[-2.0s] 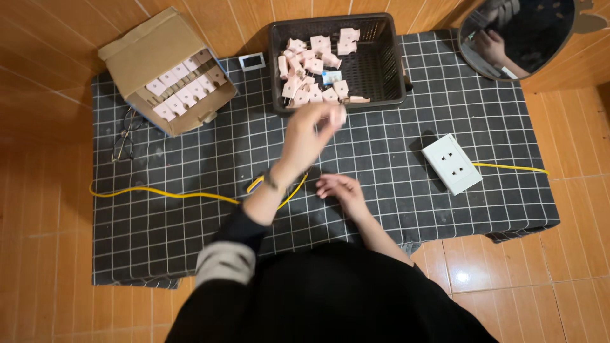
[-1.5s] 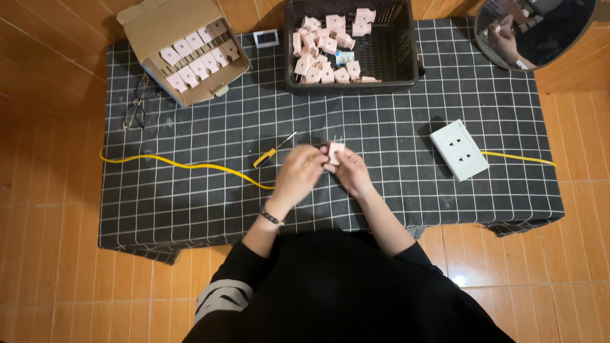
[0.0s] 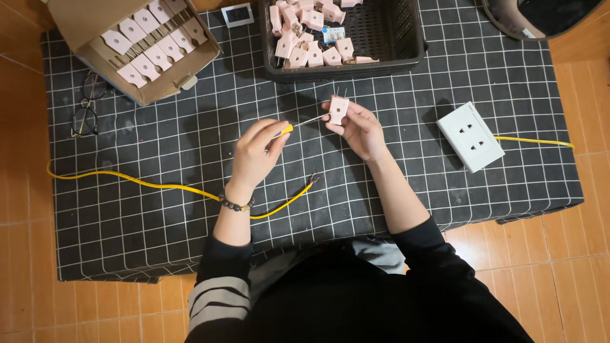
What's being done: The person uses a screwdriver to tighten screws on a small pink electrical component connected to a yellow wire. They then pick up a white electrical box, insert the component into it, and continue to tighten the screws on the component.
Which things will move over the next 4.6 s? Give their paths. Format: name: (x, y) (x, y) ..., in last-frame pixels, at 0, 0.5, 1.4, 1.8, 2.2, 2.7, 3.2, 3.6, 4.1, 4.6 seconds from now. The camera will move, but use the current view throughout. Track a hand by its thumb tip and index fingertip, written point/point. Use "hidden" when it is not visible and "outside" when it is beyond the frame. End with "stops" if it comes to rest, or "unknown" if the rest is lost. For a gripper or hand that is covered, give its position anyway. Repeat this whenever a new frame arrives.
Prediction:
left hand: (287, 134)/(288, 124) (293, 131)/(293, 120) (279, 120)/(290, 124) (279, 124)/(287, 123) (283, 130)/(289, 117) (277, 122)/(285, 122) (281, 125)/(287, 122) (273, 119)/(285, 122) (282, 124)/(288, 119) (288, 131)/(288, 113)
right hand: (347, 108)/(330, 94) (342, 107)/(334, 90) (332, 119)/(335, 95) stops

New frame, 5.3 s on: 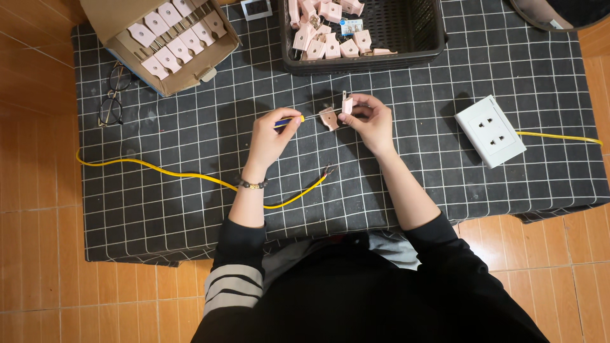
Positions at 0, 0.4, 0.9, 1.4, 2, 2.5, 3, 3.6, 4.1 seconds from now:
pink plug body: (347, 106) (373, 101) (365, 112) (364, 109) (363, 110) (362, 103) stops
left hand: (303, 116)/(305, 112) (294, 111)/(294, 106) (292, 111)/(291, 108) (295, 113)/(295, 109) (296, 113)/(296, 108) (308, 126)/(311, 117) (304, 124)/(312, 120) (303, 123)/(307, 108) (306, 123)/(309, 111)
right hand: (334, 111)/(348, 90) (371, 89)/(370, 77) (360, 98)/(363, 92) (373, 95)/(372, 86) (360, 102)/(361, 97) (357, 102)/(356, 99) (349, 108)/(349, 105) (353, 105)/(353, 103) (353, 104)/(353, 102)

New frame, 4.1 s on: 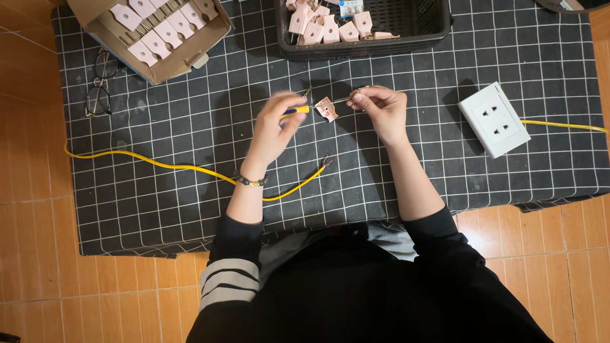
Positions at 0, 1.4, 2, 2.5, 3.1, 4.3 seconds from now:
small metal plug pin: (354, 96) (344, 108) stops
small metal plug pin: (308, 91) hidden (326, 117) (358, 90) (351, 98) (343, 102)
left hand: (302, 113)/(306, 101) (296, 113)/(297, 108) (326, 120)/(306, 129) (298, 105)/(292, 100) (299, 113)/(301, 104) (293, 105)/(297, 109)
right hand: (352, 93)/(352, 91) (339, 103)/(337, 98) (327, 114)/(324, 105) (358, 86)/(357, 83) (352, 91)/(349, 87) (342, 99)/(343, 97)

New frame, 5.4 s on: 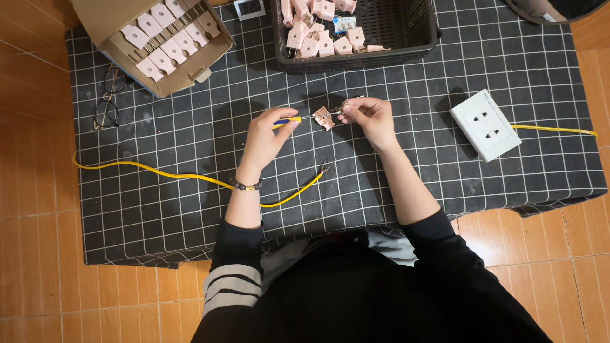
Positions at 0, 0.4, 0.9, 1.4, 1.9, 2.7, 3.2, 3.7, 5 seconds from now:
yellow-handled screwdriver: (297, 119) (277, 105) (262, 115) (262, 115) (262, 115) (262, 115) (262, 115) (262, 115) (284, 121)
yellow cable: (195, 176) (195, 176) (197, 174) (198, 152) (199, 150) (200, 151) (196, 153) (199, 153) (200, 149)
small metal plug pin: (344, 107) (360, 95) (362, 90) (346, 102) (337, 110) (335, 116) (327, 124) (322, 123) (334, 113)
left hand: (298, 122)/(297, 112) (278, 122)/(275, 111) (321, 172)/(312, 172) (321, 133)/(322, 122) (321, 133)/(329, 121) (320, 130)/(323, 119) (319, 129)/(315, 130) (319, 131)/(316, 131) (282, 123)/(281, 115)
right hand: (340, 104)/(341, 100) (360, 88)/(360, 86) (360, 88)/(360, 85) (351, 96)/(350, 93) (342, 105)/(340, 102) (339, 110)/(336, 108) (325, 126)/(330, 120) (321, 128)/(325, 125) (334, 111)/(338, 107)

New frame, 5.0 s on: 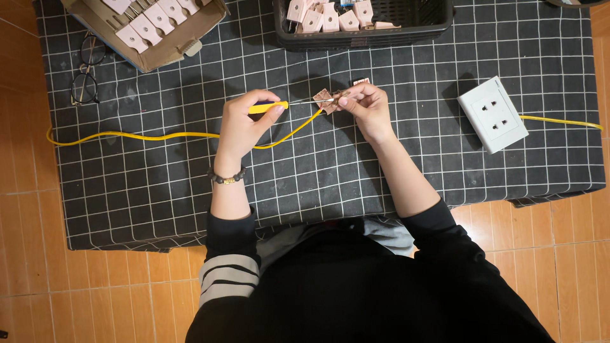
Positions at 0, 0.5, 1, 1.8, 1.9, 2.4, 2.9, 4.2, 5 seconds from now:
yellow-handled screwdriver: (283, 105) (284, 108) (285, 110) (287, 109) (288, 110) (298, 115) (269, 81) (305, 120) (310, 126)
small metal plug pin: (336, 97) (336, 102) (334, 102) (335, 103) (336, 102) (342, 97) (344, 94) (340, 71) (351, 79)
left hand: (281, 106)/(280, 98) (285, 110)/(284, 103) (280, 104)/(280, 101) (281, 103)/(282, 92) (284, 104)/(289, 91) (294, 111)/(301, 100) (271, 88)/(269, 66) (304, 122)/(305, 111) (308, 126)/(309, 117)
right hand: (337, 95)/(341, 90) (332, 102)/(337, 95) (331, 103)/(336, 98) (332, 102)/(337, 96) (333, 101)/(338, 96) (342, 91)/(346, 87) (349, 83)/(351, 81) (342, 99)/(344, 96) (352, 84)/(350, 78)

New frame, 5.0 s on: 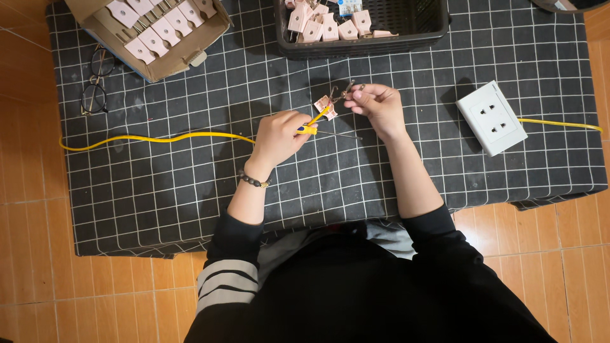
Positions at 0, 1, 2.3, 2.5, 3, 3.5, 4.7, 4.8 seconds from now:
yellow-handled screwdriver: (312, 131) (318, 132) (319, 135) (319, 137) (320, 138) (321, 137) (295, 116) (295, 116)
small metal plug pin: (348, 94) (355, 102) (349, 106) (348, 107) (345, 104) stops
left hand: (310, 131)/(311, 122) (309, 130)/(330, 113) (308, 132)/(332, 117) (308, 133)/(331, 119) (313, 135)/(332, 121) (314, 135)/(332, 120) (296, 119)/(300, 111) (295, 118)/(299, 111)
right hand: (352, 89)/(350, 83) (359, 82)/(354, 79) (347, 95)/(345, 90) (346, 94)/(345, 90) (343, 92)/(337, 88) (344, 89)/(337, 85) (344, 89)/(341, 86) (344, 91)/(342, 87)

